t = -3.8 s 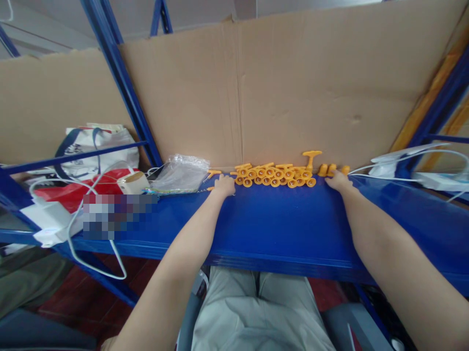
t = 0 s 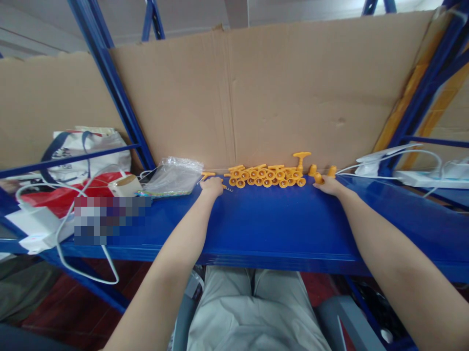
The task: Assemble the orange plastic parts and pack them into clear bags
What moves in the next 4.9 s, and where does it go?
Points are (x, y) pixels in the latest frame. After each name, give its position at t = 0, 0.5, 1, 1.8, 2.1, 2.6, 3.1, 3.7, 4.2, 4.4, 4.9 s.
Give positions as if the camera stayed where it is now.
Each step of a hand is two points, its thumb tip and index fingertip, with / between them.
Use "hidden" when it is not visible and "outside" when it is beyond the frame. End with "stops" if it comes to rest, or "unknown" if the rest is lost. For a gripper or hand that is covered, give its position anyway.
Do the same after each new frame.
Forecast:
orange T-handle corkscrew: (222, 186) (228, 179) (244, 177) (248, 186) (248, 186) (249, 178) (251, 171) stops
orange plastic corkscrew sleeve: hidden hidden hidden (312, 171) (313, 172) (310, 167) (276, 172) (280, 166) stops
left hand: (225, 187)/(219, 183) (223, 176)/(227, 169) (240, 171)/(242, 172) (240, 176)/(252, 173) (240, 178)/(251, 175) (245, 178)/(248, 174) (248, 174)/(247, 170) stops

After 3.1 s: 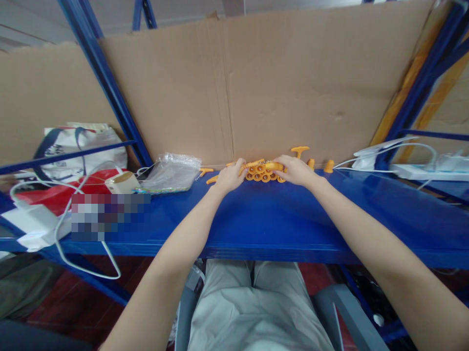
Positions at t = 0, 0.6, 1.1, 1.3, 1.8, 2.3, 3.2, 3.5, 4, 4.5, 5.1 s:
orange T-handle corkscrew: (249, 166) (250, 165) (250, 165) (251, 169) (250, 165) (253, 163) (250, 172) (252, 174) (254, 177) (249, 176) (246, 176)
orange plastic corkscrew sleeve: (274, 167) (277, 160) (279, 162) (277, 163) (279, 162) (279, 163) (276, 171) (271, 177) (271, 176) (268, 175) (263, 174)
left hand: (246, 169)/(245, 165) (244, 170)/(244, 169) (243, 171)/(243, 169) (244, 172)/(245, 168) (244, 169)/(243, 167) (247, 167)/(246, 165) (243, 174)/(243, 171) (246, 177)/(246, 174) (250, 178)/(250, 176) (250, 178)/(250, 176) (246, 178)/(245, 176)
right hand: (273, 170)/(270, 165) (274, 165)/(274, 159) (278, 166)/(277, 160) (276, 166)/(275, 162) (281, 166)/(279, 160) (281, 168)/(277, 164) (281, 174)/(274, 171) (275, 179)/(270, 178) (275, 179)/(269, 177) (271, 180)/(262, 166) (266, 170)/(265, 175)

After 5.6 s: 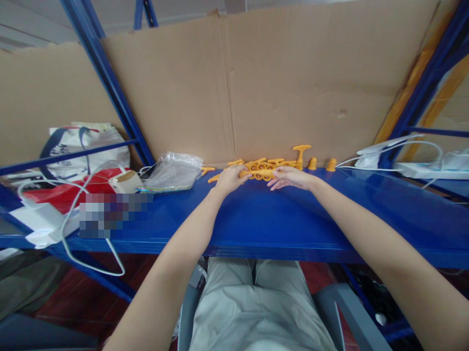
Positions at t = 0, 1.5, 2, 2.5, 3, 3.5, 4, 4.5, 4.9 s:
orange T-handle corkscrew: (248, 173) (249, 173) (250, 173) (249, 174) (249, 174) (250, 175) (250, 175) (258, 172) (278, 149)
orange plastic corkscrew sleeve: (265, 173) (268, 171) (268, 171) (267, 174) (267, 174) (266, 175) (268, 174) (275, 165) (292, 155)
left hand: (248, 175)/(246, 171) (250, 175)/(247, 171) (252, 175)/(248, 172) (251, 176)/(247, 173) (251, 177)/(247, 173) (250, 177)/(247, 173) (251, 177)/(247, 173) (239, 168)/(239, 158) (222, 185)/(228, 179)
right hand: (270, 171)/(268, 174) (270, 164)/(271, 177) (272, 174)/(270, 171) (270, 171)/(272, 179) (269, 164)/(272, 181) (267, 175)/(271, 178) (267, 168)/(271, 178) (277, 159)/(278, 163) (285, 157)/(290, 151)

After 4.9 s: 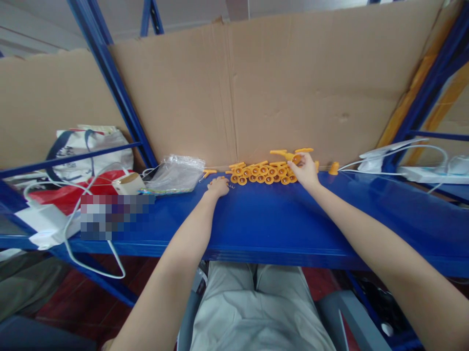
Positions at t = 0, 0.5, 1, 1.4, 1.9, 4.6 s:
orange T-handle corkscrew: (280, 152) (278, 164) (275, 164) (276, 161) (248, 153) hidden
orange plastic corkscrew sleeve: (295, 158) (283, 166) (281, 166) (279, 163) (247, 161) hidden
orange T-handle corkscrew: (221, 183) (221, 183) (221, 183) (221, 183) (221, 183) (237, 185)
left hand: (224, 187)/(230, 182) (228, 186)/(231, 182) (227, 186)/(232, 183) (228, 186)/(232, 182) (228, 186)/(232, 183) (238, 188)/(242, 189)
right hand: (287, 160)/(292, 155) (285, 174)/(285, 163) (279, 170)/(282, 162) (279, 160)/(277, 159) (253, 157)/(250, 157) (315, 180)/(310, 178)

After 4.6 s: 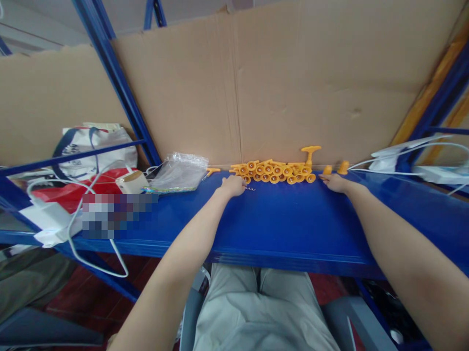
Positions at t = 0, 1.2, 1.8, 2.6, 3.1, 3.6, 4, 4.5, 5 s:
orange T-handle corkscrew: (243, 185) (254, 186) (254, 181) (259, 179) (254, 177) stops
orange plastic corkscrew sleeve: (327, 172) (287, 177) (283, 179) (278, 180) stops
left hand: (243, 187)/(246, 189) (244, 190)/(250, 188) (245, 185)/(250, 180) (255, 182)/(257, 179) (257, 180)/(253, 175) stops
right hand: (323, 179)/(317, 178) (288, 179)/(280, 177) (283, 182)/(275, 179) (275, 183)/(268, 176) (277, 182)/(271, 171) (277, 170)/(278, 177) (277, 173)/(278, 178) (277, 171)/(280, 181) (277, 168)/(282, 181)

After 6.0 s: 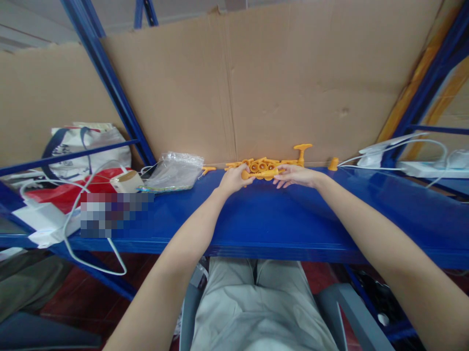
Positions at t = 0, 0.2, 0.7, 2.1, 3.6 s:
orange T-handle corkscrew: (250, 175) (250, 175) (251, 176) (251, 176) (261, 157)
orange plastic corkscrew sleeve: (270, 174) (270, 173) (269, 174) (270, 175) (280, 156)
left hand: (252, 178)/(248, 173) (254, 178)/(249, 173) (253, 179)/(249, 174) (254, 179)/(250, 173) (219, 167)/(215, 162)
right hand: (270, 174)/(272, 174) (270, 167)/(275, 176) (270, 174)/(275, 177) (270, 169)/(275, 179) (281, 152)/(284, 155)

